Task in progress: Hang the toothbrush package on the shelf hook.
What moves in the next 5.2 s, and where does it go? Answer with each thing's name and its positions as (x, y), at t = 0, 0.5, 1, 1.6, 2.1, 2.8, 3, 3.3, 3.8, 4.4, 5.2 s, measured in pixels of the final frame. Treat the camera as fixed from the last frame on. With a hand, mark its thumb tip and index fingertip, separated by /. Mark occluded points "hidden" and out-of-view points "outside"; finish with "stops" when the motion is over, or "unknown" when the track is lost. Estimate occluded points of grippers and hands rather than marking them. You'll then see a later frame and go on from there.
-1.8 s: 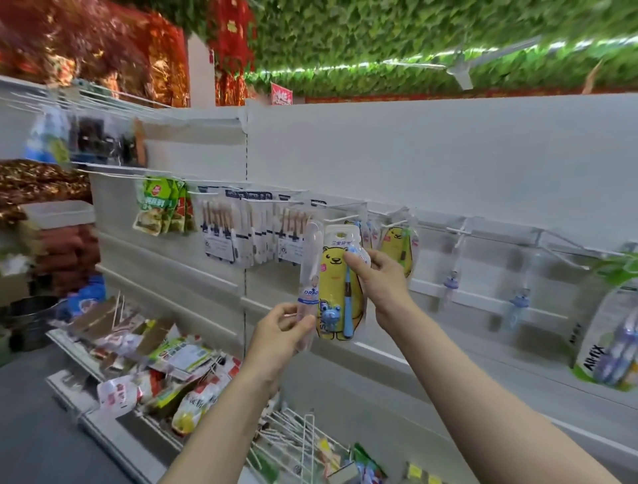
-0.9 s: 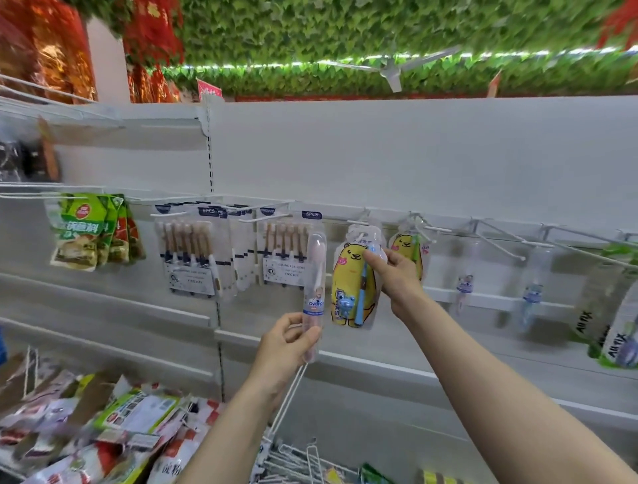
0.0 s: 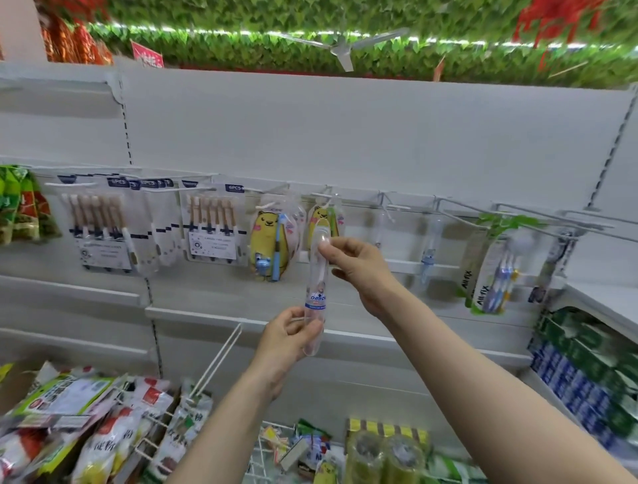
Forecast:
clear tube with pink toothbrush: (318, 287) (408, 298) (394, 275) (379, 253) (374, 248) (387, 259) (387, 259) hidden hidden hidden hidden
left hand: (321, 322)/(317, 313) (390, 323)/(382, 316) (385, 301)/(376, 296) (378, 279)/(375, 274) (374, 277)/(370, 269) (498, 340)/(475, 307) outside/(615, 336) outside outside outside outside
right hand: (320, 246)/(321, 249) (394, 247)/(391, 249) (387, 239)/(388, 242) (381, 228)/(385, 230) (382, 234)/(383, 233) (545, 330)/(548, 308) outside outside outside outside outside

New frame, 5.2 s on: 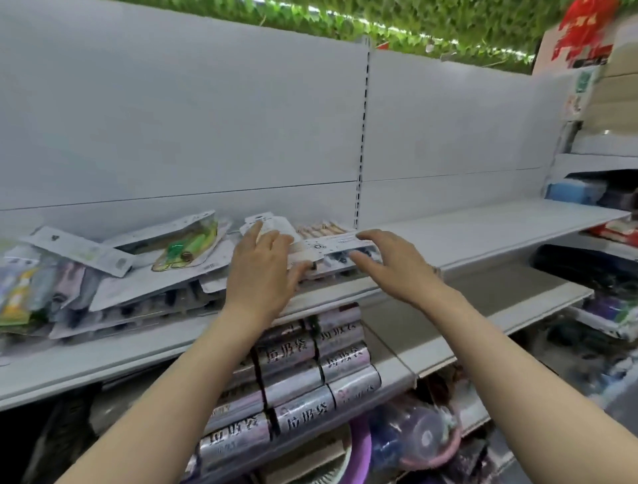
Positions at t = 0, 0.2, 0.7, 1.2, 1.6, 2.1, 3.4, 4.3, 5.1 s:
yellow bear package with blue toothbrush: (276, 229) (276, 229) (281, 224) (279, 216) (307, 198) (269, 200) (279, 188) outside hidden
yellow bear package with blue toothbrush: (159, 232) (159, 232) (159, 232) (159, 232) (159, 232) (174, 230) (210, 191) outside hidden
left hand: (308, 260)/(287, 240) (312, 247)/(280, 231) (306, 237)/(273, 222) (279, 218)/(267, 224) (287, 213)/(282, 226) (199, 216)/(176, 216) (183, 129)/(180, 139) unknown
right hand: (350, 254)/(356, 235) (320, 231)/(321, 220) (286, 208)/(296, 227) (310, 211)/(301, 217) (314, 194)/(302, 198) (278, 188)/(273, 187) (296, 184)/(288, 185) outside unknown

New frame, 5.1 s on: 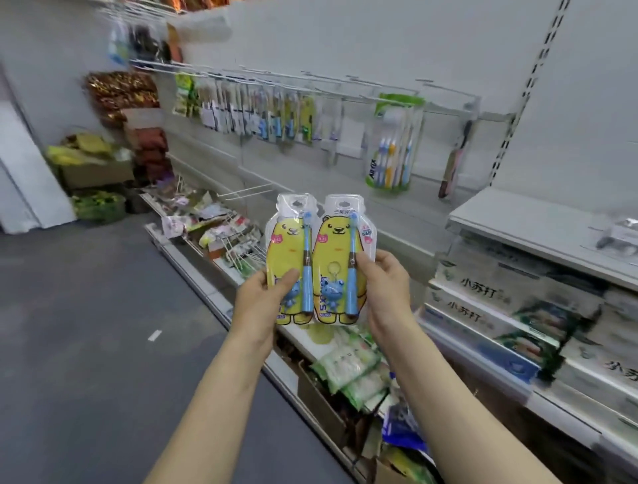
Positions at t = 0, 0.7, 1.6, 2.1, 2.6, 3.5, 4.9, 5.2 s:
yellow bear package with blue toothbrush: (344, 261) (258, 176) (223, 108) (236, 111) (240, 104) (240, 104) hidden hidden
yellow bear package with blue toothbrush: (292, 260) (235, 179) (213, 127) (214, 123) (224, 126) (240, 117) (269, 120) (268, 120)
left hand: (295, 272)/(295, 268) (232, 181)/(233, 177) (204, 130)/(205, 127) (204, 124)/(206, 122) (211, 126)/(214, 124) (226, 116)/(235, 116) (254, 121)/(255, 121) (254, 122)/(253, 120)
right hand: (357, 256)/(357, 255) (260, 155)/(261, 163) (225, 91)/(227, 95) (237, 93)/(241, 98) (242, 90)/(256, 94) (230, 89)/(239, 92) (257, 94)/(267, 95) (255, 94)/(260, 94)

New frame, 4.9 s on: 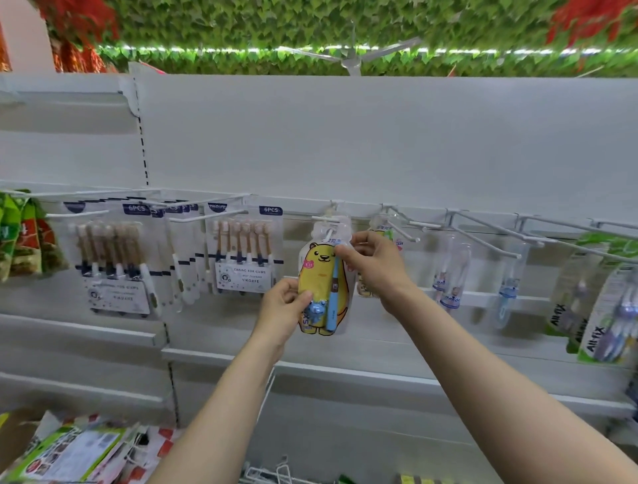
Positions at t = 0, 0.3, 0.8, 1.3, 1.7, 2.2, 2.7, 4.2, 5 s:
left hand: (309, 294)/(310, 292) (312, 296)/(312, 294) (317, 313)/(311, 311) (448, 403)/(435, 343) outside unknown
right hand: (334, 247)/(345, 244) (336, 249)/(345, 247) (343, 264)/(354, 261) (512, 401)/(523, 356) unknown

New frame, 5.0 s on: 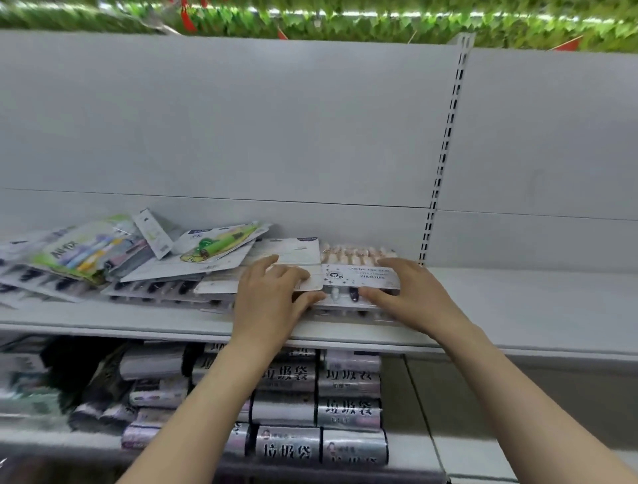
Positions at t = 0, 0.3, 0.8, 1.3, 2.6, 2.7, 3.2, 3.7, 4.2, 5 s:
white six-pack of toothbrushes: (359, 272) (358, 270) (364, 265) (414, 236) (443, 244) (436, 243) (398, 270) (393, 282) (309, 320) outside
white six-pack of toothbrushes: (276, 262) (276, 262) (276, 262) (276, 262) (337, 217) (336, 229) (303, 249) (285, 273) (153, 308) outside
left hand: (322, 291)/(304, 282) (323, 289)/(303, 280) (319, 285)/(303, 275) (334, 285)/(329, 278) (341, 206)/(349, 209) (326, 200)/(337, 226) (275, 224)/(278, 229) (289, 279)/(267, 272) (49, 407)/(55, 386) unknown
right hand: (361, 286)/(378, 257) (355, 285)/(382, 252) (374, 259)/(412, 242) (441, 246)/(476, 219) (473, 272)/(474, 256) (468, 272)/(468, 256) (431, 295)/(427, 281) (428, 306)/(426, 290) (344, 344)/(351, 337) outside

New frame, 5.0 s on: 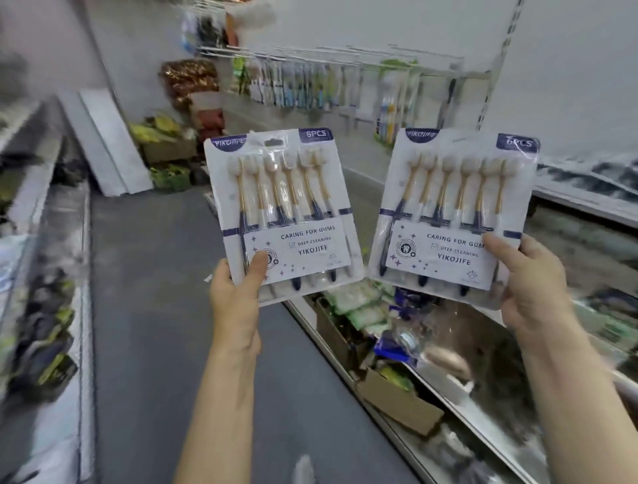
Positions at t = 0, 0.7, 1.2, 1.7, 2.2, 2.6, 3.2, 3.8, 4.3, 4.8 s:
white six-pack of toothbrushes: (454, 216) (250, 126) (231, 108) (235, 94) (245, 85) (253, 87) (254, 56) stops
white six-pack of toothbrushes: (284, 215) (170, 129) (173, 103) (194, 92) (207, 79) (210, 79) (224, 84) (230, 79) (242, 80) (248, 80)
left hand: (264, 252)/(258, 248) (153, 138)/(150, 137) (152, 109)/(152, 107) (174, 94)/(178, 94) (190, 82)/(195, 83) (195, 83)/(200, 83) (209, 89)/(215, 88) (219, 84)/(227, 86) (234, 89)/(238, 91) (243, 92)/(246, 94)
right hand: (485, 236)/(487, 232) (248, 128)/(252, 127) (221, 107)/(225, 106) (229, 91)/(231, 91) (234, 83)/(236, 84) (241, 87)/(245, 87) (231, 67)/(237, 68) (236, 62)/(240, 64) (245, 65)/(252, 67) (247, 67)/(253, 69)

